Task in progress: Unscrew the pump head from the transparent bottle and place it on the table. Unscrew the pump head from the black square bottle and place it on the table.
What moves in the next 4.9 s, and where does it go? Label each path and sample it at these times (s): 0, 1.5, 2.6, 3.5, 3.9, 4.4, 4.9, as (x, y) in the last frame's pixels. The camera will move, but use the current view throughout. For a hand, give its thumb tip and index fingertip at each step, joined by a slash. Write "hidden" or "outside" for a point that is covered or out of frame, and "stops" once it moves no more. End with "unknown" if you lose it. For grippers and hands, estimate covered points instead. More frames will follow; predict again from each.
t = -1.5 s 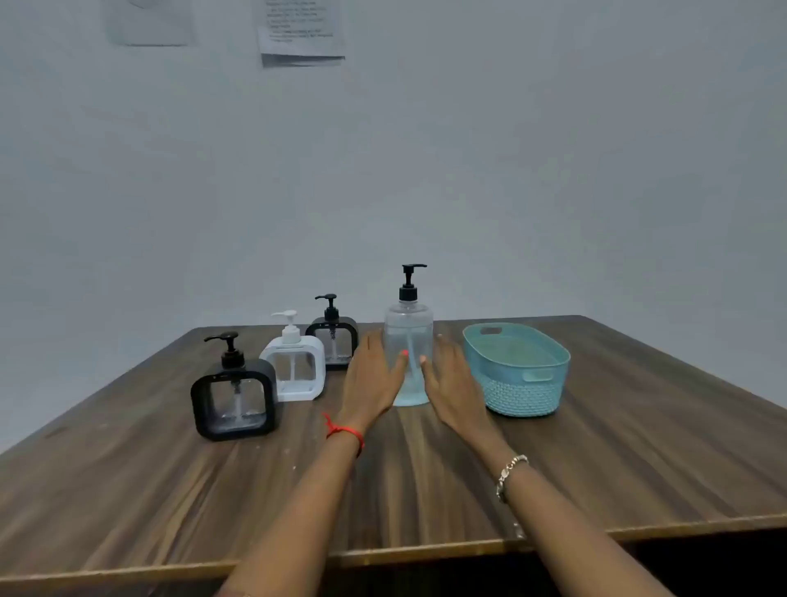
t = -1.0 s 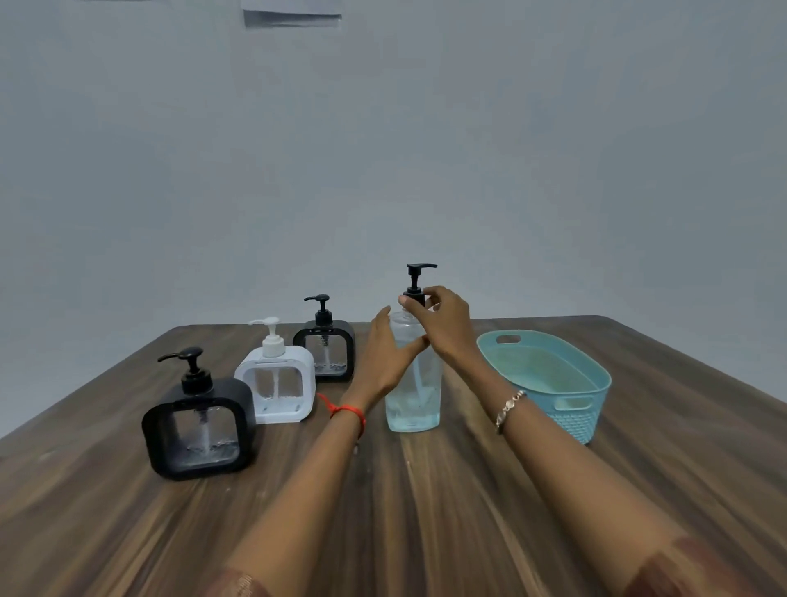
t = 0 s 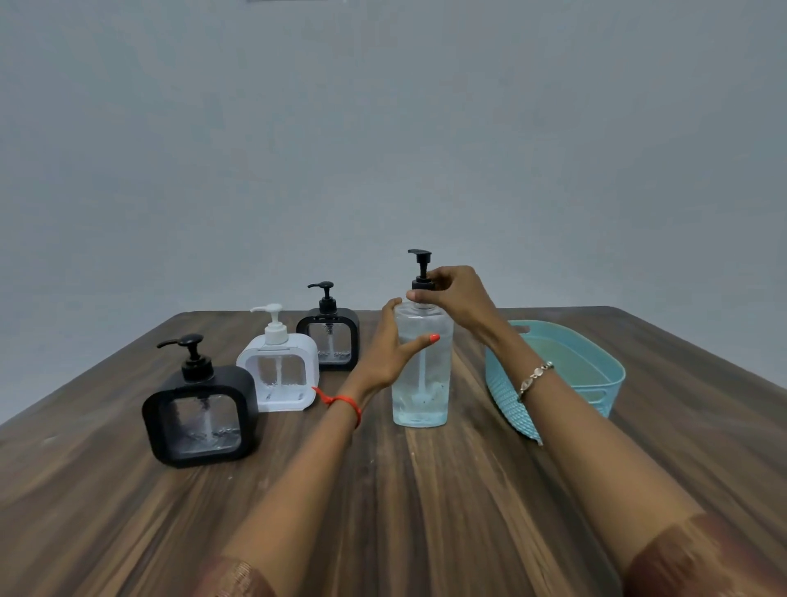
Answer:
black pump head with long tube: (423, 286) (428, 247) (530, 95) (484, 439) (449, 445) stops
black pump head with short tube: (197, 368) (197, 368) (197, 368) (197, 368) (197, 368) (197, 368) (211, 360)
left hand: (436, 332)/(406, 296) (437, 332)/(400, 295) (437, 332)/(398, 295) (400, 392)/(361, 359) (379, 381)/(358, 356) (195, 384)/(148, 362) (218, 406)/(193, 382)
right hand: (409, 294)/(415, 285) (422, 252)/(419, 250) (504, 97)/(507, 102) (502, 433)/(460, 423) (483, 386)/(448, 382) (199, 369)/(219, 342) (187, 373)/(217, 382)

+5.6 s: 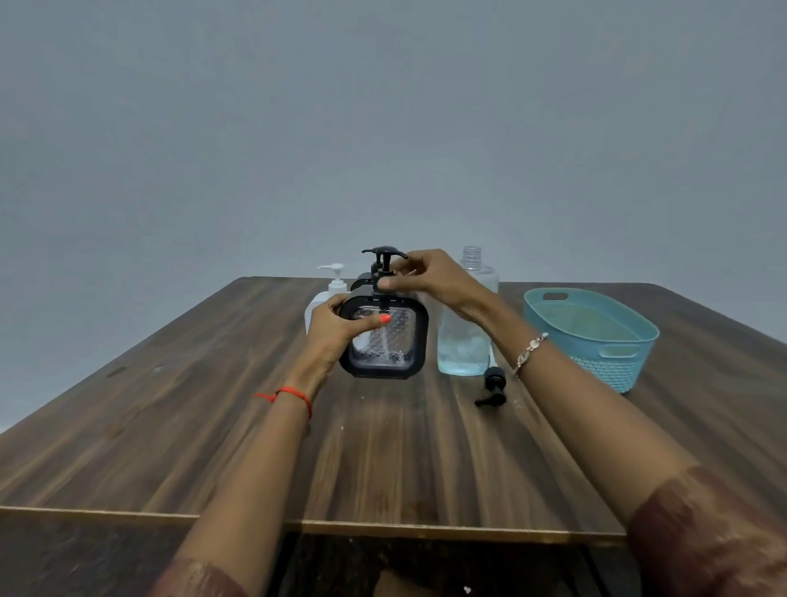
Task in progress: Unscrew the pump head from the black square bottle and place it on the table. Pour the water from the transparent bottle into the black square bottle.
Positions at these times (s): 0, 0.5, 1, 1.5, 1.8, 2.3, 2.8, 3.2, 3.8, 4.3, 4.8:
tall transparent bottle: (466, 321) (466, 321) (466, 321) (466, 321) (466, 321) (466, 321) (466, 321) (468, 318) (477, 282) (512, 266) (526, 281)
black square bottle: (384, 336) (393, 344) (398, 341) (366, 344) (360, 339) (371, 336) (379, 328) (392, 320) (396, 311) (412, 303) (417, 307)
black pump head with short tube: (385, 279) (398, 289) (399, 283) (461, 228) (427, 393) (417, 402) stops
left hand: (388, 323)/(371, 302) (398, 328)/(377, 306) (401, 325)/(381, 304) (370, 327)/(351, 311) (363, 321)/(340, 308) (377, 321)/(355, 303) (384, 311)/(356, 293) (391, 301)/(372, 290) (401, 302)/(377, 284) (424, 291)/(387, 269) (432, 301)/(392, 275)
right hand: (380, 285)/(384, 278) (385, 293)/(399, 295) (388, 292)/(392, 290) (457, 250)/(455, 218) (451, 391)/(415, 381) (454, 400)/(405, 385) (470, 336)/(457, 320) (449, 314)/(459, 282) (448, 281)/(482, 246) (480, 282)/(496, 228) (492, 302)/(501, 246)

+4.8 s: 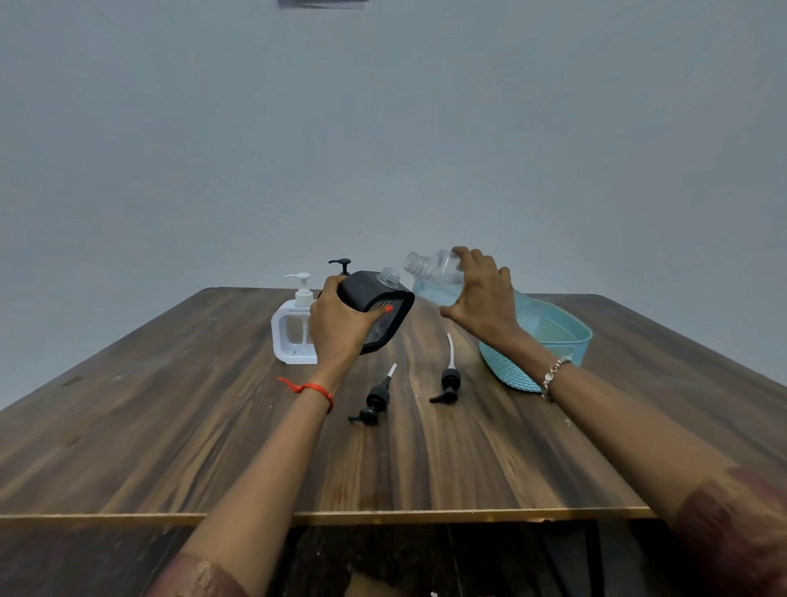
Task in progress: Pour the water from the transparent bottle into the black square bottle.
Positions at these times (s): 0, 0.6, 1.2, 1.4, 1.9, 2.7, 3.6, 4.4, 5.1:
tall transparent bottle: (473, 287) (486, 290) (493, 288) (489, 288) (486, 286) (484, 282) stops
black square bottle: (375, 310) (381, 310) (392, 308) (390, 309) (388, 311) (388, 313) (388, 314) stops
left hand: (390, 305)/(354, 281) (397, 304)/(362, 282) (407, 302)/(373, 281) (405, 303)/(374, 284) (403, 306)/(373, 287) (404, 306)/(369, 286) stops
right hand: (445, 307)/(453, 256) (454, 303)/(455, 255) (459, 301)/(462, 256) (459, 301)/(461, 257) (459, 302)/(456, 260) (463, 301)/(455, 255) (469, 298)/(455, 252) (469, 297)/(455, 252) (462, 298)/(449, 252)

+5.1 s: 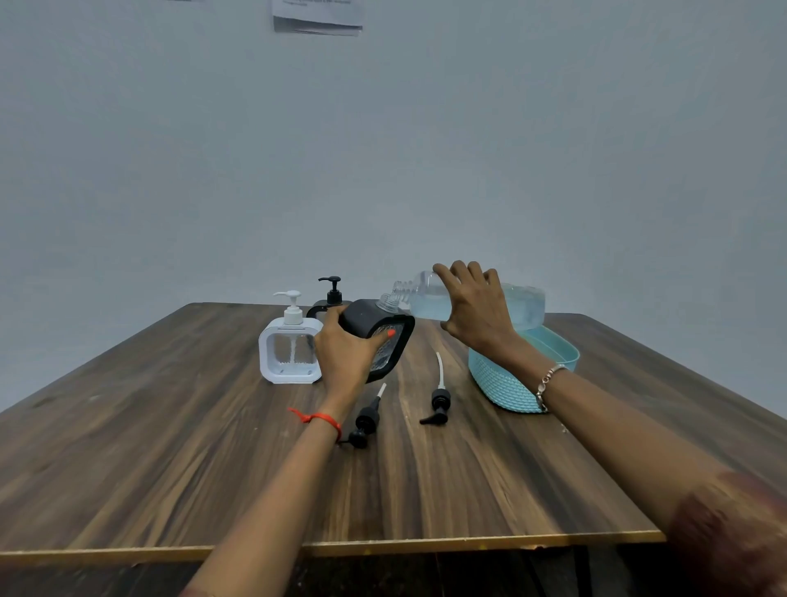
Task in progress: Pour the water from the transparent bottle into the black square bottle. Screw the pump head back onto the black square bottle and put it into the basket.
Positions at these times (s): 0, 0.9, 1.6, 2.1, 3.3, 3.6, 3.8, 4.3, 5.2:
tall transparent bottle: (472, 300) (473, 301) (465, 300) (424, 297) (415, 324) stops
black square bottle: (375, 338) (376, 339) (371, 341) (370, 343) (346, 335) (344, 330) (348, 331) (387, 322) (392, 319)
black pump head with short tube: (368, 420) (368, 420) (368, 420) (368, 420) (368, 420) (365, 424) (375, 386) (421, 198) (392, 269)
left hand: (393, 328)/(355, 306) (393, 329)/(354, 306) (389, 329)/(350, 308) (381, 330)/(347, 310) (345, 323)/(329, 306) (342, 317)/(330, 302) (346, 319)/(333, 301) (388, 309)/(374, 288) (396, 305)/(377, 289)
right hand: (452, 318)/(440, 273) (454, 317)/(440, 273) (446, 318)/(435, 272) (408, 310)/(431, 264) (410, 342)/(419, 320) (382, 422)/(350, 414) (377, 403)/(363, 390) (413, 199)/(411, 189) (397, 267)/(392, 253)

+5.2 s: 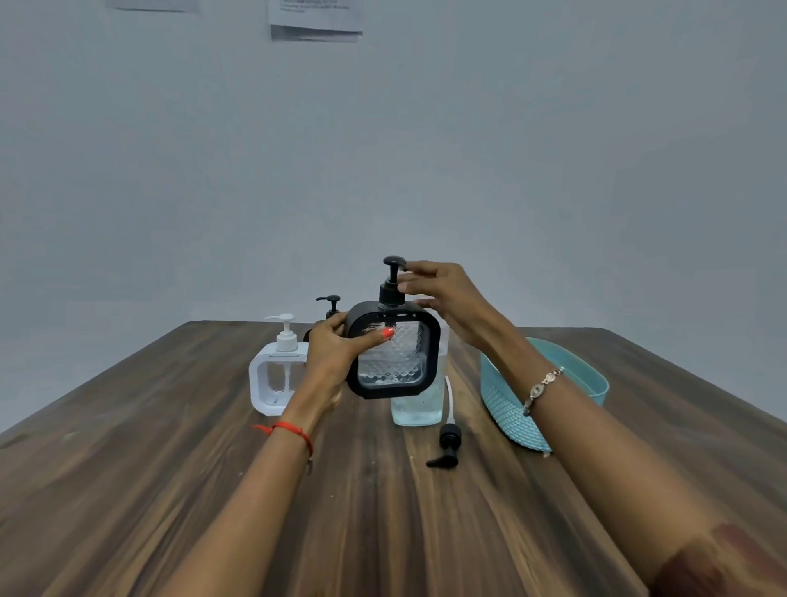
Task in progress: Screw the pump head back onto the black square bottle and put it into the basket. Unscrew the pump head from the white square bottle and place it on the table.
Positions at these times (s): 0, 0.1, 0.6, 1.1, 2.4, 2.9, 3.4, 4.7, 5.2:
black square bottle: (392, 351) (389, 351) (387, 351) (393, 349) (495, 344) (538, 329) (526, 358) (522, 364) (522, 364)
black pump head with short tube: (392, 293) (388, 294) (388, 292) (394, 291) (494, 286) (537, 287) (525, 324) (520, 334) (520, 334)
left hand: (396, 336)/(376, 315) (392, 338)/(374, 317) (386, 338)/(370, 316) (395, 333)/(378, 315) (482, 315)/(473, 304) (523, 305)/(520, 302) (513, 342)/(509, 335) (497, 304)/(481, 279) (306, 311)/(282, 290)
right hand: (398, 291)/(393, 275) (386, 293)/(389, 278) (366, 305)/(374, 299) (387, 297)/(383, 287) (515, 313)/(503, 293) (553, 307)/(544, 292) (542, 343)/(530, 327) (504, 277)/(505, 264) (346, 326)/(342, 317)

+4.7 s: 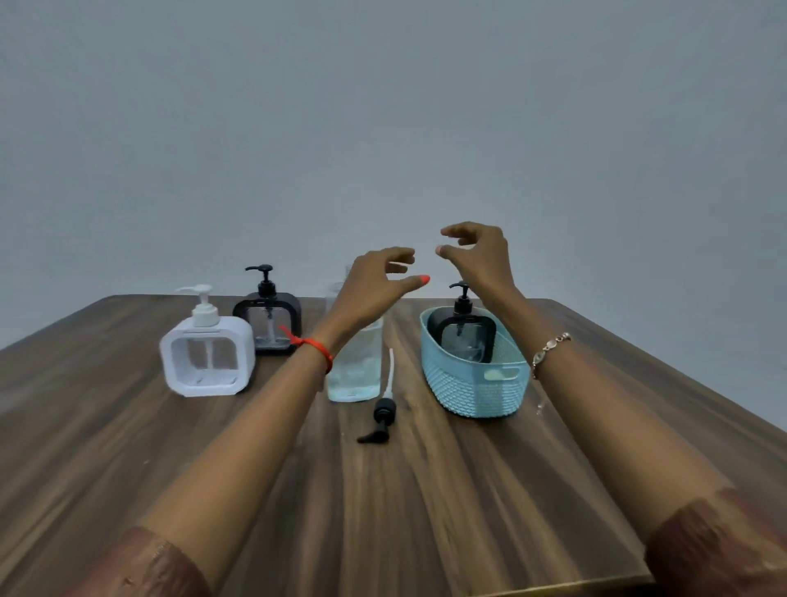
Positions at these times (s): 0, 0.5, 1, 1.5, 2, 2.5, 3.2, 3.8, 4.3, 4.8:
white square bottle: (208, 356) (208, 356) (207, 357) (228, 357) (275, 354) (289, 351) (280, 347) (265, 352) (240, 346) (248, 350)
white pump head: (204, 314) (204, 314) (204, 314) (222, 307) (278, 293) (290, 288) (282, 286) (343, 194) (310, 417) (295, 438)
left hand: (429, 272)/(414, 246) (210, 280)/(184, 256) (213, 328)/(175, 322) (233, 330)/(213, 320) (284, 332)/(273, 313) (299, 328)/(286, 308) (288, 322)/(269, 302) (274, 330)/(256, 307) (240, 325)/(226, 310) (250, 329)/(231, 312)
right hand: (439, 244)/(441, 230) (262, 297)/(258, 288) (216, 334)/(240, 328) (227, 318)/(233, 319) (257, 304)/(287, 316) (271, 304)/(309, 315) (281, 290)/(286, 272) (331, 188)/(327, 192) (285, 444)/(316, 417) (269, 463)/(310, 442)

